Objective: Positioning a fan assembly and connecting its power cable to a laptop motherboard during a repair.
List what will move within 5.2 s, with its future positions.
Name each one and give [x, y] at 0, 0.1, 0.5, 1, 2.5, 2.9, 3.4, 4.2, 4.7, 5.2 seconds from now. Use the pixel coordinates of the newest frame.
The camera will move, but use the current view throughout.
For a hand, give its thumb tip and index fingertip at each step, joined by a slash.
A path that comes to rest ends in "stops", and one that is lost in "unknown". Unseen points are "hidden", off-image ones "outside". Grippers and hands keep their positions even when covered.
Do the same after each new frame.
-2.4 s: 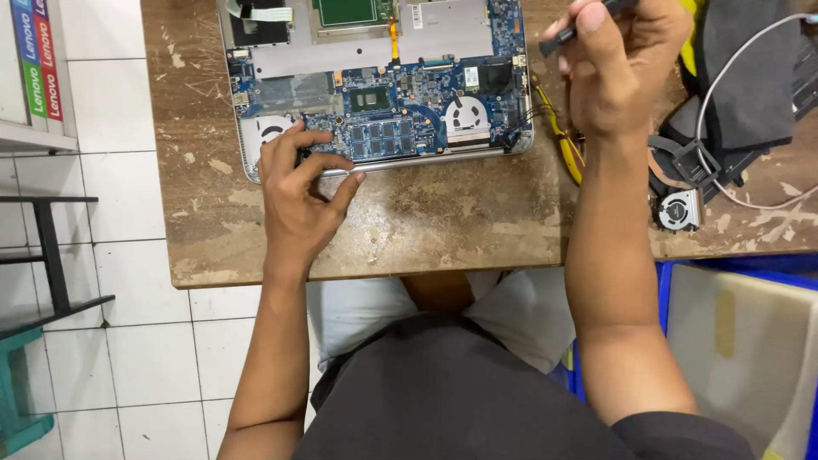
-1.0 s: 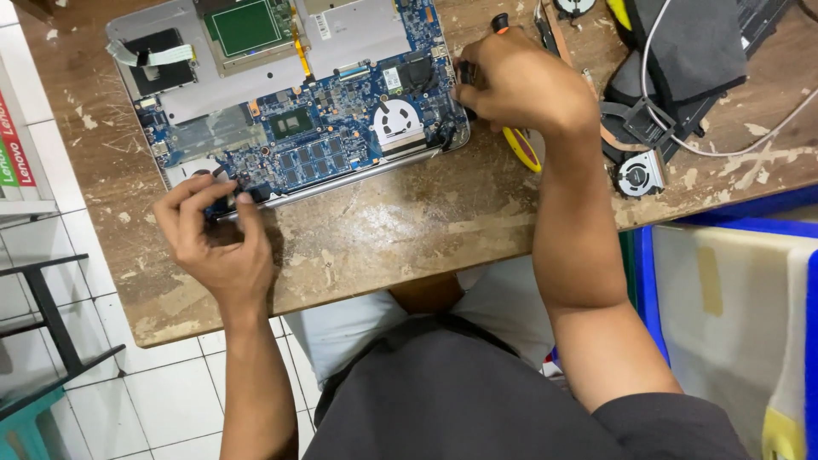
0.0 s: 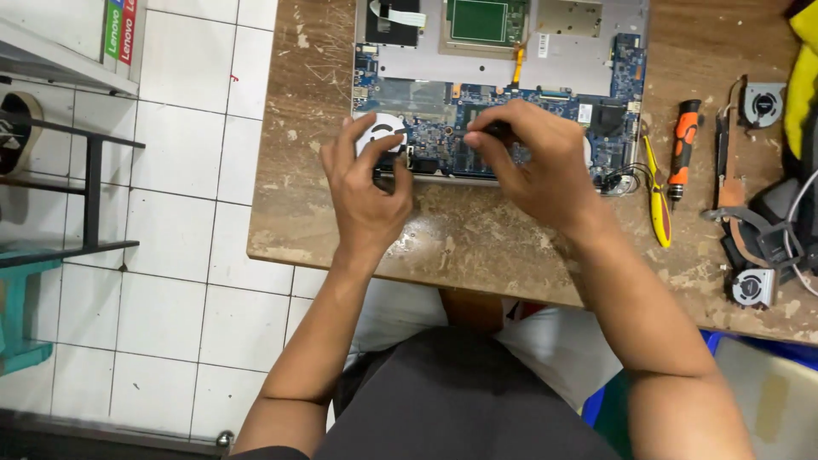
black plastic pry tool: [498, 130] [473, 128] [452, 123] [467, 132] [464, 135] [463, 132] [465, 138] [458, 153] [458, 151] [435, 157]
thin black cable with connector: [394, 164] [393, 163] [394, 167] [403, 175] hidden hidden hidden [413, 165] stops
left hand: [397, 164]/[400, 144] [400, 160]/[405, 150] [408, 162]/[405, 161] [405, 167]/[421, 170] [411, 155]/[413, 158] [410, 156]/[414, 155] [407, 153]/[410, 156] [424, 174]/[414, 157] [419, 166]/[412, 166] [407, 180]/[409, 185]
right hand: [467, 130]/[467, 130] [445, 129]/[443, 128] [427, 121]/[423, 117] [446, 126]/[437, 124] [443, 132]/[434, 130] [443, 130]/[432, 128] [442, 136]/[435, 133] [443, 151]/[430, 144] [440, 152]/[435, 147] [438, 154]/[423, 155]

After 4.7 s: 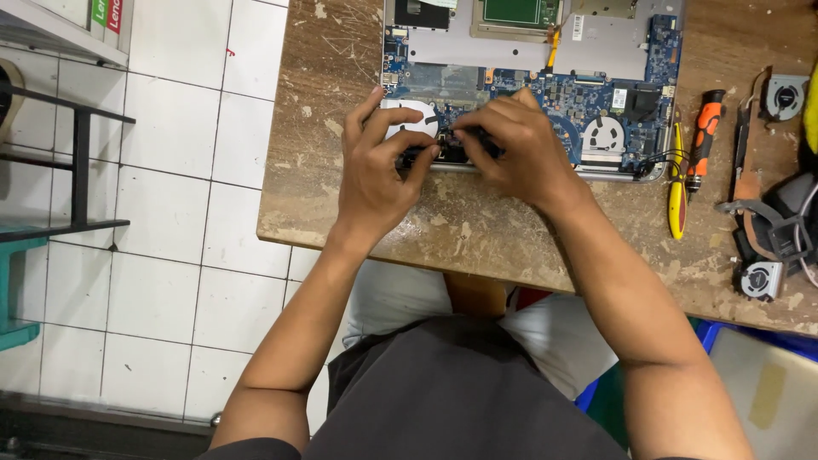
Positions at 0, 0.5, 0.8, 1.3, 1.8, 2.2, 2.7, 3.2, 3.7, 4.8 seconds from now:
black plastic pry tool: [479, 137] [455, 141] [448, 132] [470, 130] [493, 128] [484, 133] [479, 138] [476, 139] [479, 140] [490, 135]
thin black cable with connector: [429, 148] [430, 149] [424, 147] [426, 139] [441, 139] [445, 140] stops
left hand: [437, 149]/[429, 148] [423, 162]/[425, 167] [407, 156]/[420, 156] [434, 146]/[433, 129] [445, 144]/[438, 138] [446, 143]/[437, 138] [449, 143]/[440, 139] [455, 146]/[442, 140] [454, 148]/[447, 143] [447, 140]/[441, 143]
right hand: [461, 136]/[456, 130] [458, 137]/[442, 137] [450, 133]/[438, 132] [450, 122]/[433, 124] [469, 135]/[462, 124] [453, 141]/[451, 132] [448, 143]/[451, 136] [447, 148]/[452, 142] [448, 149]/[456, 143] [462, 140]/[456, 126]

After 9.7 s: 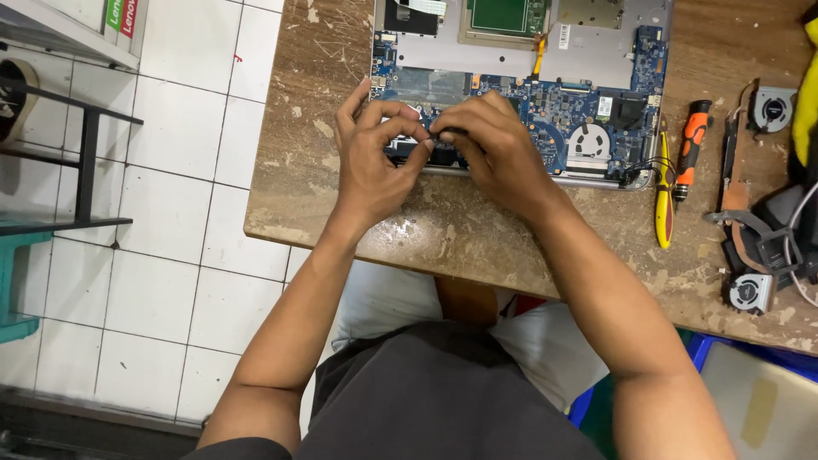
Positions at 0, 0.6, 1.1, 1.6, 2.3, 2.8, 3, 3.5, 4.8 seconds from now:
black plastic pry tool: [458, 132] [461, 127] [462, 115] [463, 114] [462, 112] [466, 111] [461, 119] [470, 113] [469, 130]
right hand: [441, 139]/[434, 127] [445, 132]/[435, 124] [453, 121]/[440, 116] [454, 118]/[439, 119] [452, 118]/[438, 117] [456, 119]/[440, 118] [448, 126]/[432, 127] [448, 129]/[448, 126] [436, 140]/[433, 127]

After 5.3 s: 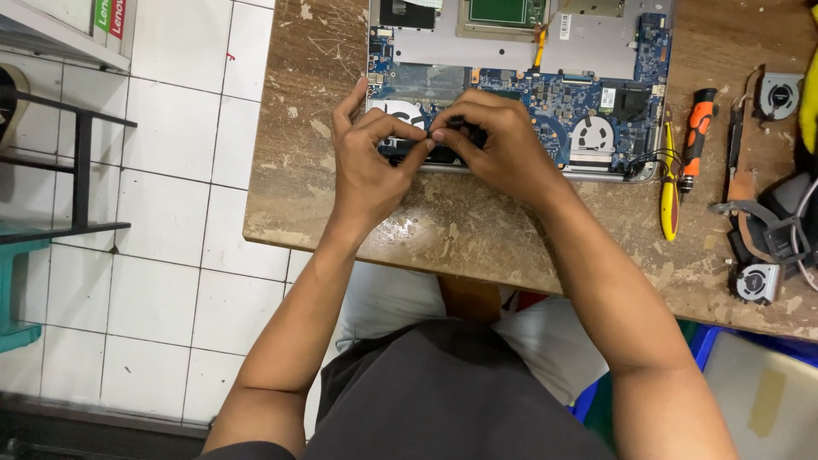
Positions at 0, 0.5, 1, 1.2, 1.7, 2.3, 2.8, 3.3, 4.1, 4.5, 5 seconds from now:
left hand: [430, 145]/[419, 140] [427, 137]/[422, 132] [431, 135]/[424, 134] [431, 136]/[424, 134] [433, 135]/[424, 135] [430, 134]/[426, 131] [432, 136]/[424, 133] [429, 136]/[424, 134] [427, 131]/[421, 129] stops

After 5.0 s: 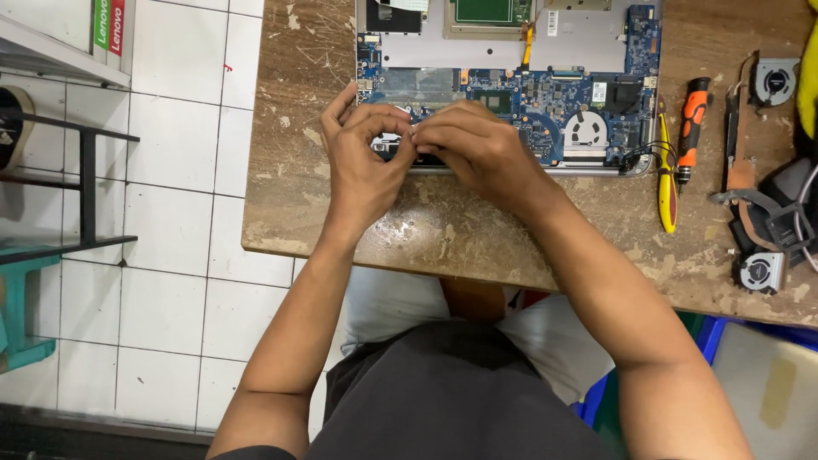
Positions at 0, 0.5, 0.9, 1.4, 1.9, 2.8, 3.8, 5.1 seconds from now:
right hand: [420, 150]/[414, 140] [424, 146]/[421, 136] [423, 141]/[417, 133] [427, 143]/[424, 136] [429, 129]/[425, 128] [431, 136]/[425, 135] [426, 143]/[419, 140] [432, 133]/[425, 129]

